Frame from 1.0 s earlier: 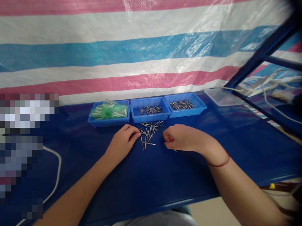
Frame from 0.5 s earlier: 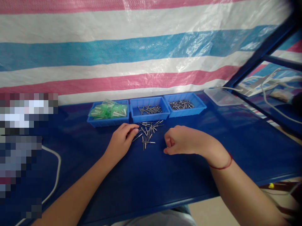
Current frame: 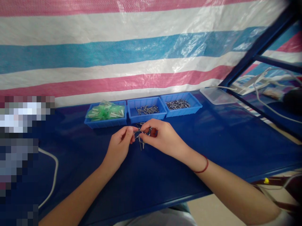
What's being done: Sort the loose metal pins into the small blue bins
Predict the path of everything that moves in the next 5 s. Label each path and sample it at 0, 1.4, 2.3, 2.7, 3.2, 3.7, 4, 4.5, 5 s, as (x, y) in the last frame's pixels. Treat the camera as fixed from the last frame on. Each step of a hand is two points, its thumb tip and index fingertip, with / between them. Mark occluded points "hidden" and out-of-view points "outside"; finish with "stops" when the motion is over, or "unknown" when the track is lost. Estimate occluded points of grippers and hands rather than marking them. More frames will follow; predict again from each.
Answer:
metal pin: (138, 132) (177, 97) hidden hidden hidden hidden hidden hidden hidden
metal pin: hidden hidden (143, 141) (138, 132) (140, 131) (136, 134) (153, 110) (199, 92) hidden
left hand: (133, 127)/(139, 131) (136, 135)/(136, 128) (139, 144)/(138, 145) (135, 135)/(136, 136) (137, 136)/(137, 136) (137, 136)/(138, 133) (139, 138)/(138, 132) (139, 144)/(138, 141) (137, 140)/(135, 142)
right hand: (142, 134)/(141, 133) (182, 97)/(180, 100) (161, 115)/(160, 118) (150, 131)/(147, 129) (144, 131)/(144, 131) (145, 134)/(142, 135) (160, 111)/(158, 113) (204, 93)/(204, 97) (168, 107)/(166, 110)

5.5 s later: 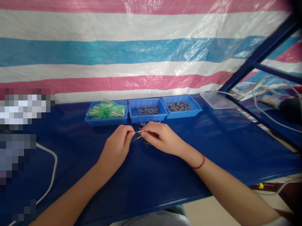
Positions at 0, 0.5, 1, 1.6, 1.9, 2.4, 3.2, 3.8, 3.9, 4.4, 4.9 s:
metal pin: (139, 132) (139, 130) (140, 131) (140, 130) (143, 130) (185, 95) hidden hidden hidden hidden hidden
left hand: (133, 133)/(133, 134) (138, 135)/(135, 130) (136, 134)/(135, 133) (136, 134)/(135, 132) (139, 137)/(139, 137) (137, 140)/(137, 135) (137, 136)/(137, 132) (135, 133)/(133, 132) (134, 133)/(133, 132) (134, 133)/(134, 131) (138, 137)/(138, 138)
right hand: (142, 135)/(143, 140) (143, 131)/(143, 134) (141, 132)/(142, 137) (143, 130)/(143, 131) (145, 132)/(146, 135) (187, 98)/(185, 96) (142, 134)/(139, 135) (140, 134)/(139, 136) (140, 134)/(138, 137) (141, 133)/(141, 134) (143, 131)/(144, 134)

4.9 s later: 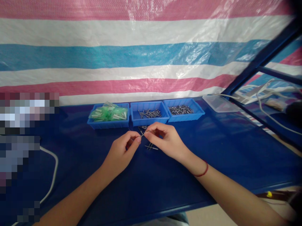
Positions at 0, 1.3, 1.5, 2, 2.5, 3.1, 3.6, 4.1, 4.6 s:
metal pin: hidden hidden hidden (123, 129) (123, 129) (124, 131) (124, 133) (133, 132) (140, 135)
left hand: (140, 140)/(140, 141) (137, 137)/(139, 139) (138, 138)/(140, 137) (142, 140)/(142, 139) (139, 138)/(137, 139) (128, 137)/(127, 129) (124, 135)/(124, 132) (131, 133)/(133, 134) (138, 138)/(138, 132)
right hand: (145, 134)/(146, 137) (148, 136)/(145, 135) (142, 142)/(141, 140) (143, 137)/(142, 138) (145, 137)/(143, 140) (193, 104)/(199, 98) (169, 114)/(169, 106) (146, 135)/(142, 132) (144, 138)/(140, 138)

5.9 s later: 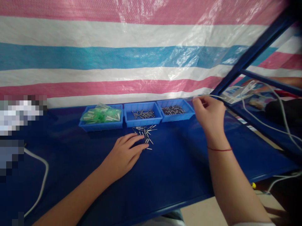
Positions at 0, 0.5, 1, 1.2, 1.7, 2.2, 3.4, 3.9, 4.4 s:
metal pin: (149, 149) (143, 147) (140, 136) (138, 135) (136, 137) (137, 135) hidden hidden hidden
left hand: (139, 151)/(149, 147) (139, 147)/(140, 147) (135, 140)/(136, 139) (134, 139)/(134, 135) (133, 138)/(134, 135) (131, 139)/(134, 137) (135, 143)/(139, 138) (137, 142)/(134, 135) (132, 139)/(134, 137)
right hand: (195, 99)/(190, 103) (166, 112)/(164, 114) (140, 139)/(138, 139) (141, 137)/(137, 137) (138, 141)/(134, 144) (139, 137)/(139, 137) (149, 127)/(147, 128) (140, 140)/(137, 141) (138, 142)/(136, 145)

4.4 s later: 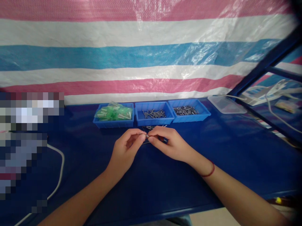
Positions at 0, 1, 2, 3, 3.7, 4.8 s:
metal pin: (147, 136) (168, 114) hidden hidden hidden hidden
metal pin: hidden (150, 142) (150, 135) (148, 137) (155, 126) hidden
right hand: (150, 140)/(148, 143) (174, 114)/(171, 116) (153, 138)/(151, 136) (151, 142)/(149, 144) (161, 125)/(161, 130) (168, 120)/(164, 121)

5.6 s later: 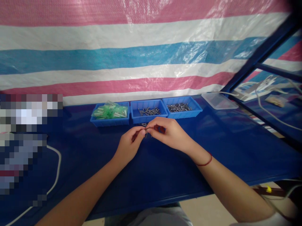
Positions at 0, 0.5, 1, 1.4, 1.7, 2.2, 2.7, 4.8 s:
metal pin: (146, 129) (147, 130) (144, 127) (175, 105) hidden hidden hidden hidden
metal pin: hidden hidden hidden (158, 135) (153, 133) (148, 130) (145, 131) hidden
left hand: (145, 132)/(147, 129) (148, 134)/(150, 133) (144, 133)/(143, 129) (147, 138)/(149, 135) (147, 141)/(150, 137) (146, 135)/(148, 131) (144, 134)/(144, 135) (148, 143)/(151, 138)
right hand: (150, 131)/(148, 134) (149, 131)/(148, 135) (152, 130)/(152, 135) (178, 105)/(183, 115) (155, 134)/(161, 135) (151, 136)/(152, 138) (147, 137)/(147, 139) unknown

